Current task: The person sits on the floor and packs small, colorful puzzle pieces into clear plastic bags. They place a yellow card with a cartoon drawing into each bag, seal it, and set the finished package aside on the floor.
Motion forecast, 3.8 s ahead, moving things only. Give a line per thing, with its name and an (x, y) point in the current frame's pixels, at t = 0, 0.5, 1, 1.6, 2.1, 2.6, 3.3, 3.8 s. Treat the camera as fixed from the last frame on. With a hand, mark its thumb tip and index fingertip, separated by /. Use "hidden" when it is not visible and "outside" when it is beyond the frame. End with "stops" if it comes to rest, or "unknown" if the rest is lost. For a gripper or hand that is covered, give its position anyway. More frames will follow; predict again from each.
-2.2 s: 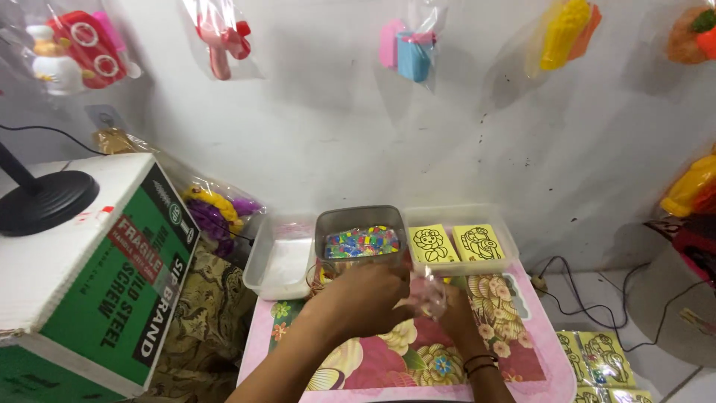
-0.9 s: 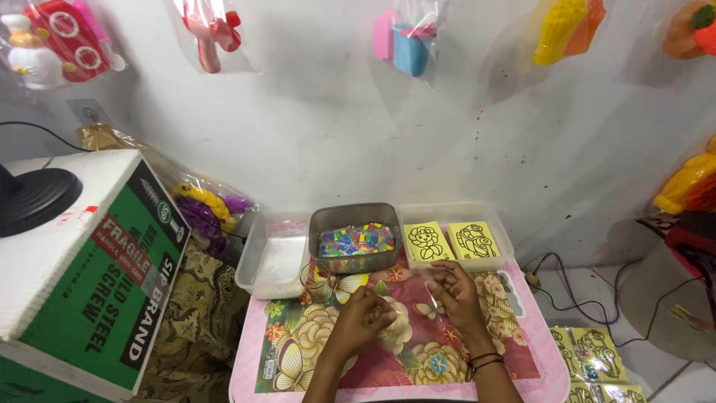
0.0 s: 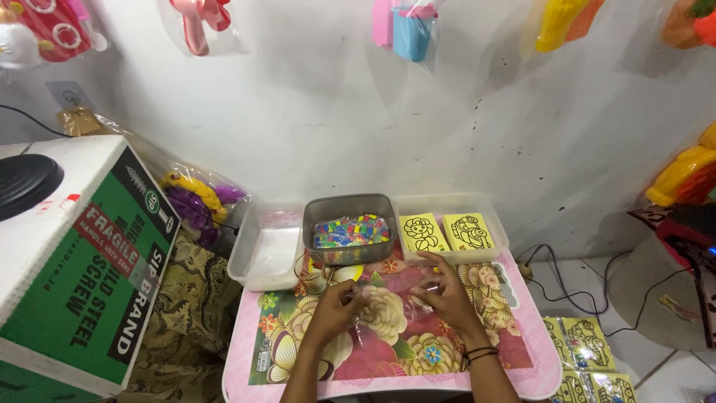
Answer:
left hand: (368, 295)/(366, 301) (372, 303)/(371, 297) (366, 295)/(366, 293) (369, 300)/(366, 292) (368, 300)/(365, 290) (367, 303)/(365, 287) (363, 295)/(366, 288) (363, 297)/(363, 282)
right hand: (409, 292)/(417, 254) (418, 282)/(428, 250) (428, 273)/(433, 257) (428, 277)/(424, 272) (428, 277)/(425, 279) (428, 275)/(424, 272) (416, 294)/(406, 289) (425, 280)/(411, 306)

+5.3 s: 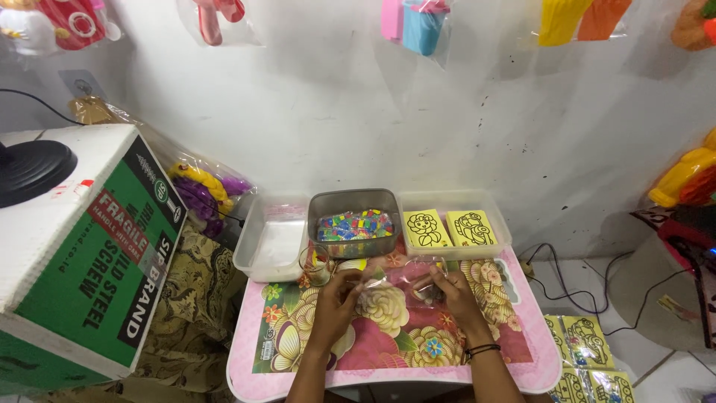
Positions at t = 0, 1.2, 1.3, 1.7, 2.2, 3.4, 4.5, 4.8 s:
left hand: (362, 286)/(362, 277) (365, 295)/(356, 255) (366, 295)/(355, 254) (371, 295)/(376, 282) (364, 289)/(368, 278) (357, 284)/(363, 272) stops
right hand: (434, 268)/(417, 288) (433, 267)/(413, 282) (430, 274)/(413, 283) (429, 276)/(411, 279) (441, 267)/(425, 276) (476, 224)/(476, 217) (445, 233)/(453, 235) (438, 228)/(450, 225)

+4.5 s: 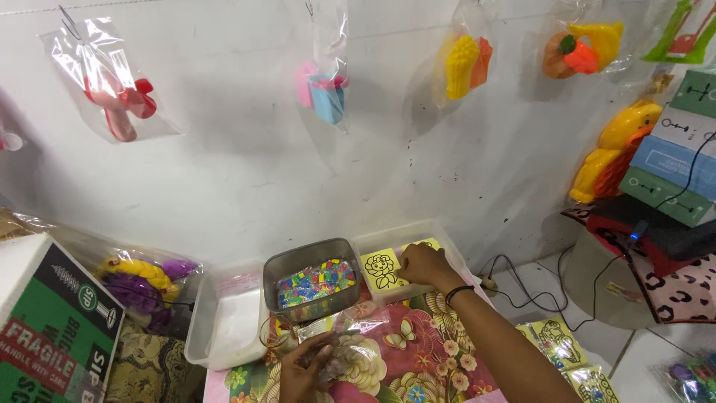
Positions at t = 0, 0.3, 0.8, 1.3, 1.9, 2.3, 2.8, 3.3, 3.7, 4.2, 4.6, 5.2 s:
clear plastic bag: (360, 334) (359, 337) (354, 336) (353, 341) (355, 347) (358, 346) (363, 348) (363, 347) (360, 343) (364, 342) (361, 346) (362, 350)
yellow card with flower drawing: (383, 270) (380, 267) (389, 255) (410, 291) (408, 310) (404, 312) (389, 324) (385, 329) (386, 326) (373, 334) (365, 340) (352, 349)
left hand: (329, 350)/(331, 335) (329, 350)/(330, 334) (327, 350)/(329, 334) (327, 352)/(329, 337) (326, 355)/(328, 337) (327, 354)/(328, 337) (332, 358)/(331, 336) (348, 373)/(343, 336) (338, 367)/(333, 331) stops
right hand: (400, 275)/(409, 274) (393, 271)/(403, 265) (398, 256)/(401, 246) (412, 312)/(437, 280) (417, 323)/(433, 303) (418, 326)/(431, 306) (409, 331)/(416, 309) (406, 326)/(406, 304) (396, 333)/(406, 313) (400, 332)/(396, 325) (398, 338)/(395, 320) (388, 352)/(381, 332)

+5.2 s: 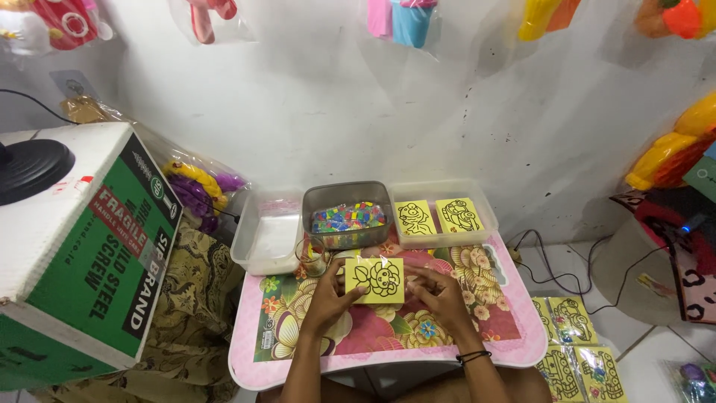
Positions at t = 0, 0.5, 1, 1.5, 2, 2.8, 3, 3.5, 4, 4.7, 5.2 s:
clear plastic bag: (386, 280) (385, 287) (378, 274) (373, 270) (376, 272) (375, 272) (373, 269) (376, 276) (382, 286) (391, 284) (387, 291)
yellow card with flower drawing: (375, 280) (371, 286) (364, 275) (360, 273) (365, 274) (363, 273) (360, 271) (362, 279) (370, 287) (382, 286) (378, 291)
small packet of colorful pieces: hidden hidden hidden hidden hidden hidden (371, 202) (434, 252) (412, 277) (393, 280) (379, 279)
left hand: (367, 289)/(356, 264) (361, 282)/(360, 262) (352, 275)/(351, 256) (347, 272)/(348, 258) (352, 272)/(352, 254) (351, 271)/(351, 254) (347, 269)/(348, 254) (349, 278)/(348, 261) (357, 285)/(356, 268) (371, 281)/(370, 262) (369, 287)/(370, 274)
right hand: (410, 287)/(406, 269) (415, 280)/(408, 280) (439, 268)/(432, 274) (440, 256)/(433, 266) (363, 198)/(359, 198) (362, 207)/(360, 203) (378, 202)/(382, 197) (443, 246)/(442, 247) (425, 274)/(420, 271) (408, 272)/(413, 256) (389, 280)/(401, 280)

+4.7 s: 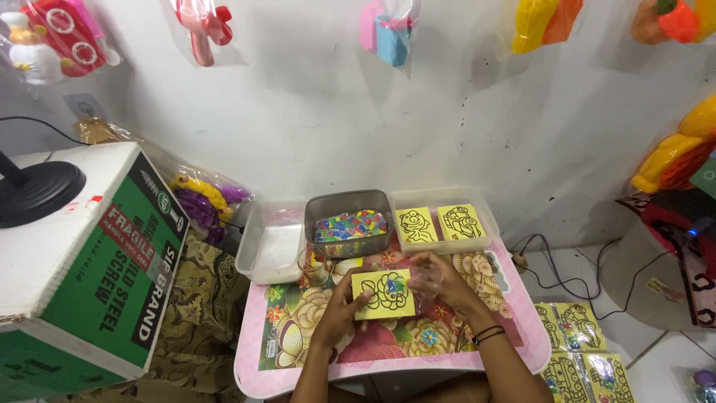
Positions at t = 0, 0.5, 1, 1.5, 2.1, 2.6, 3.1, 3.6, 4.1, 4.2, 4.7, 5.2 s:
clear plastic bag: (392, 292) (388, 299) (391, 299) (394, 302) (397, 302) (399, 303) (398, 304) (399, 307) (393, 295) (388, 290) (380, 283) (380, 281)
yellow card with flower drawing: (383, 294) (379, 300) (380, 299) (383, 303) (386, 303) (388, 305) (387, 307) (390, 309) (383, 297) (378, 292) (370, 285) (371, 284)
small packet of colorful pieces: (394, 288) (381, 287) (378, 289) (379, 289) (376, 287) (374, 289) (371, 288) (375, 290) (365, 281) (358, 278) (350, 275) (353, 273)
left hand: (372, 290)/(371, 271) (370, 295)/(372, 282) (373, 294)/(375, 285) (372, 294)/(377, 292) (374, 295)/(379, 294) (373, 296)/(375, 310) (374, 294)/(374, 310) (376, 297)/(375, 314) (365, 289)/(376, 295) (362, 286)/(373, 293) (354, 280)/(364, 291) (354, 278)/(366, 286)
right hand: (408, 280)/(413, 264) (390, 288)/(402, 288) (397, 288)/(404, 292) (393, 291)/(401, 295) (390, 294)/(393, 292) (391, 293)/(402, 296) (394, 287)/(403, 294) (393, 289)/(397, 293) (421, 270)/(414, 275) (435, 261)/(426, 268) (424, 266)/(417, 272) (420, 252)/(422, 250)

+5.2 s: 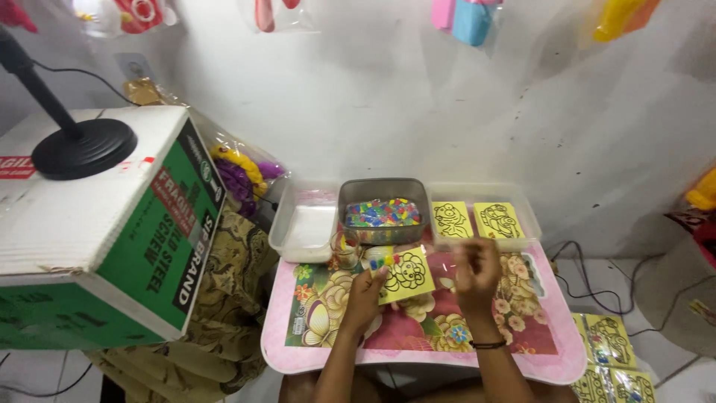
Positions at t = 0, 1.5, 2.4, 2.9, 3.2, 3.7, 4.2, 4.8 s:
clear plastic bag: (411, 273) (409, 279) (407, 276) (408, 277) (409, 278) (412, 285) (414, 289) (416, 291)
yellow card with flower drawing: (402, 275) (401, 281) (398, 278) (399, 279) (400, 279) (401, 286) (404, 289) (405, 291)
left hand: (384, 267)/(395, 276) (387, 271)/(398, 276) (381, 270)/(390, 282) (383, 270)/(392, 282) (383, 270)/(393, 282) (381, 273)/(392, 285) (384, 276)/(394, 290) (396, 286)/(397, 289)
right hand: (460, 249)/(462, 247) (361, 236)/(362, 236) (488, 270)/(494, 265) (498, 269)/(500, 267) (489, 279)/(495, 277) (472, 278)/(468, 268) (438, 292)/(439, 281) (418, 293)/(419, 289)

